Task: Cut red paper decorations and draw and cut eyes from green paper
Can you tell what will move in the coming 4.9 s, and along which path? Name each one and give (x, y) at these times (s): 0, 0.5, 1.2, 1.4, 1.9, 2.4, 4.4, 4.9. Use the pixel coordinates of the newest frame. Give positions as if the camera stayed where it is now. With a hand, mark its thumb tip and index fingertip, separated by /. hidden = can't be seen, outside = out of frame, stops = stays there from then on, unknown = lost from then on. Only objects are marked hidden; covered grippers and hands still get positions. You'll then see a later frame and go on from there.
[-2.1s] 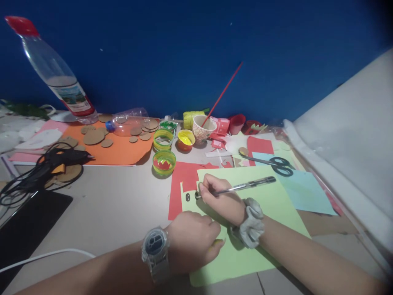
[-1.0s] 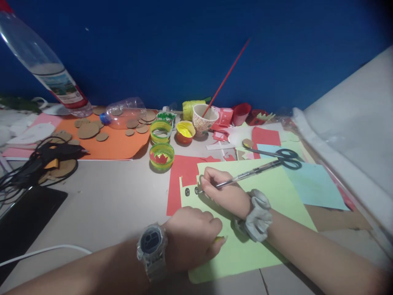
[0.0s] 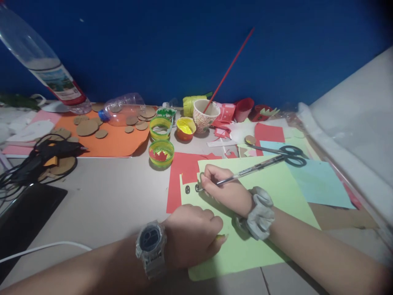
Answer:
black and clear pen: (245, 172) (253, 160) (253, 160) (251, 159) (240, 148) (248, 145) hidden (272, 139)
left hand: (223, 238)/(209, 234) (222, 250)/(209, 245) (215, 236)/(207, 231) (232, 287)/(236, 282) (206, 292)/outside (233, 274)/(239, 276) (239, 290)/(246, 224) (239, 256)/(246, 220)
right hand: (202, 178)/(210, 185) (220, 154)/(223, 165) (220, 154)/(219, 169) (218, 157)/(220, 165) (237, 141)/(228, 146) (265, 155)/(259, 152) unknown

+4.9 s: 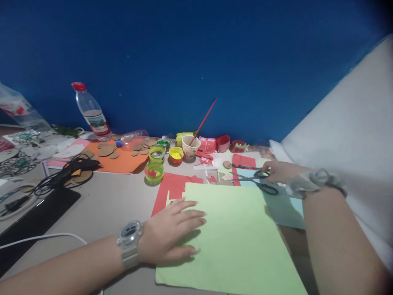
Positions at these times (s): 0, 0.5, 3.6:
yellow-green ring with eyes and gray trim: (157, 155) (157, 154) (128, 158)
left hand: (196, 251)/(205, 222) (152, 146)/(142, 151) (121, 163)/(115, 157)
right hand: (262, 174)/(263, 174) (267, 167)/(267, 164) (257, 164)/(258, 166)

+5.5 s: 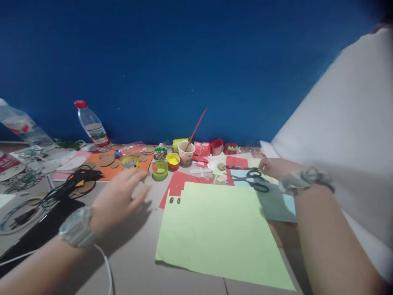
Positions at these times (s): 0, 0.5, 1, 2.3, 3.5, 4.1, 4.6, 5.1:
light green paper sheet with drawn eyes: (220, 229) (220, 229) (220, 229) (220, 229) (220, 229) (219, 230) (208, 210) (205, 181)
black-handled scissors: (247, 179) (247, 179) (243, 167) (199, 185) (196, 186) (199, 186) (227, 165) (216, 201)
left hand: (141, 178)/(142, 168) (142, 175)/(144, 174) (169, 202)/(169, 190) (166, 192)/(167, 199) (154, 186)/(152, 191) (172, 203)/(167, 206) (168, 184)/(169, 191) (169, 187)/(174, 185)
right hand: (256, 167)/(257, 166) (257, 178)/(258, 179) (225, 179)/(227, 175) (196, 194)/(189, 185) (196, 193)/(190, 187) (199, 191)/(192, 185) (213, 181)/(211, 169) (194, 203)/(194, 201)

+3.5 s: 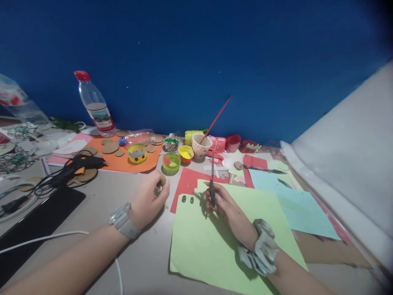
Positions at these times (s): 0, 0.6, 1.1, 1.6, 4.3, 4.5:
light green paper sheet with drawn eyes: (232, 236) (234, 233) (224, 212) (220, 180) (177, 160) (179, 160)
black-handled scissors: (212, 184) (216, 186) (268, 167) (240, 204) (207, 223) (207, 223)
left hand: (167, 182)/(165, 188) (187, 203)/(180, 206) (186, 182)/(185, 190) (186, 185)/(190, 182) (177, 183)/(181, 198) unknown
right hand: (216, 193)/(207, 185) (219, 191)/(210, 184) (248, 184)/(243, 169) (217, 207)/(215, 203) (211, 240)/(203, 251) (211, 240)/(205, 247)

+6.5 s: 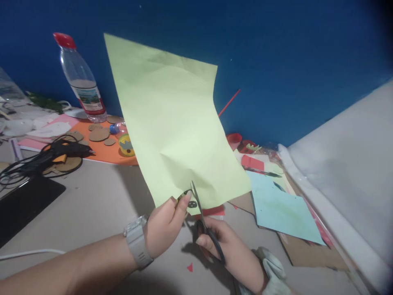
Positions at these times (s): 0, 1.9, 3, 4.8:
light green paper sheet with drawn eyes: (177, 127) (195, 157) (206, 168) (202, 171)
black-handled scissors: (203, 221) (205, 218) (208, 216) (212, 214)
left hand: (189, 196)/(187, 216) (183, 194)/(181, 216) (187, 196)/(182, 221) (177, 181)/(180, 187)
right hand: (197, 236)/(202, 243) (202, 232)/(185, 210) (202, 231)/(200, 235) (207, 225)/(190, 208)

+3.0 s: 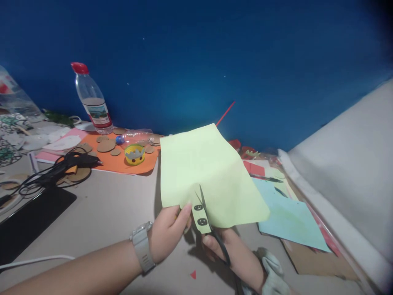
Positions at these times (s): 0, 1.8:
left hand: (189, 203)/(184, 228) (179, 189)/(183, 195)
right hand: (203, 237)/(202, 242) (207, 231)/(191, 215)

